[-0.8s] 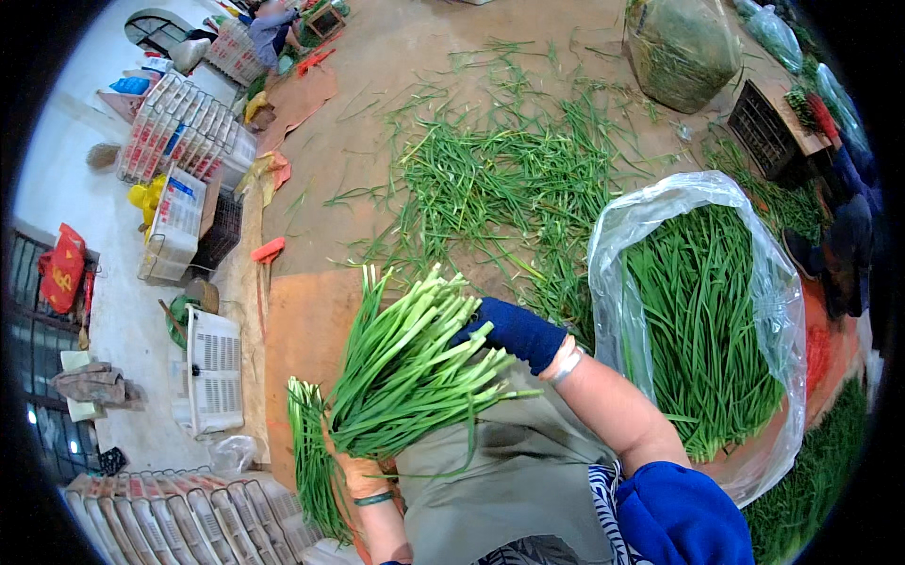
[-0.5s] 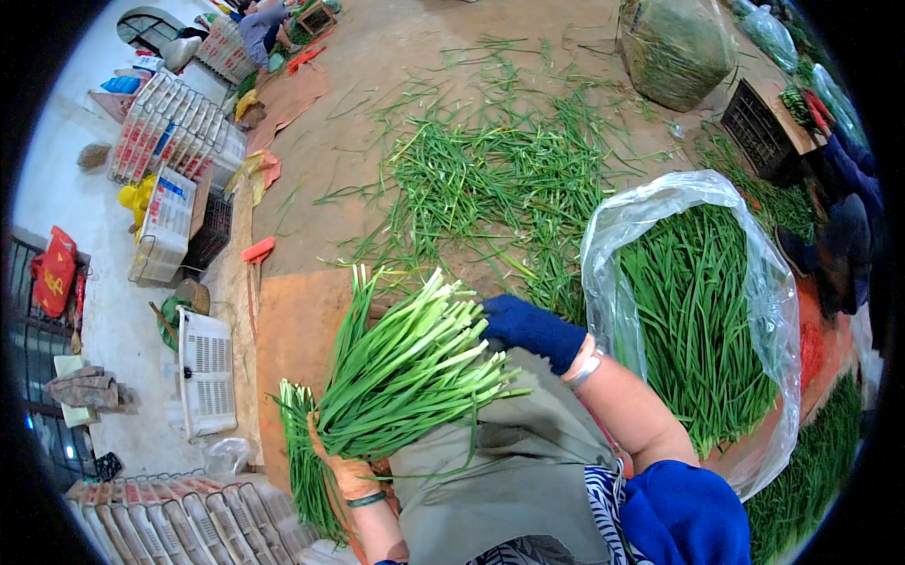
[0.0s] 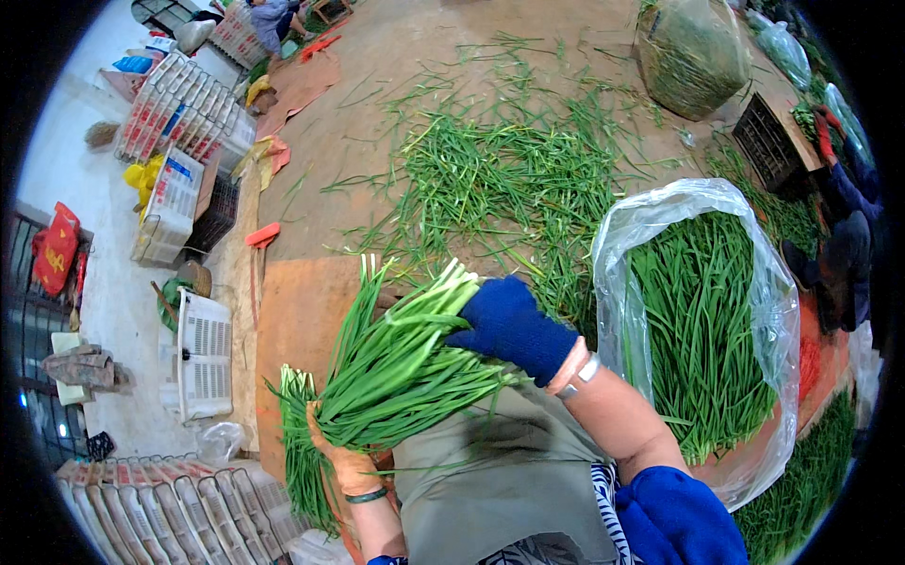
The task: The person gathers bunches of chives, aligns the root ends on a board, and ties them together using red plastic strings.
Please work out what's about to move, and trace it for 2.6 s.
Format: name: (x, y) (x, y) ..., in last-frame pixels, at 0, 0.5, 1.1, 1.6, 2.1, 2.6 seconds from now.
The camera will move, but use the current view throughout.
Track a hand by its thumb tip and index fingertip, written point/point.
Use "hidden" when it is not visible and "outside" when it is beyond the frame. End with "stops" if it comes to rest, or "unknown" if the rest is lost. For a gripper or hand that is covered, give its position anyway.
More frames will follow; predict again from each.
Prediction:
large bunch of green chives: (396, 367) (393, 384) (385, 409) (377, 424) (373, 424) (381, 421)
left hand: (312, 413)/(323, 394) (291, 425)/(292, 417) (268, 439)/(266, 432) (267, 458)/(261, 450) (273, 454)/(268, 445) (280, 446)/(274, 442)
right hand: (452, 341)/(470, 322) (497, 327)/(484, 291) (466, 353)/(468, 331) (503, 358)/(495, 342) (462, 365)/(465, 342) (472, 345)/(480, 333)

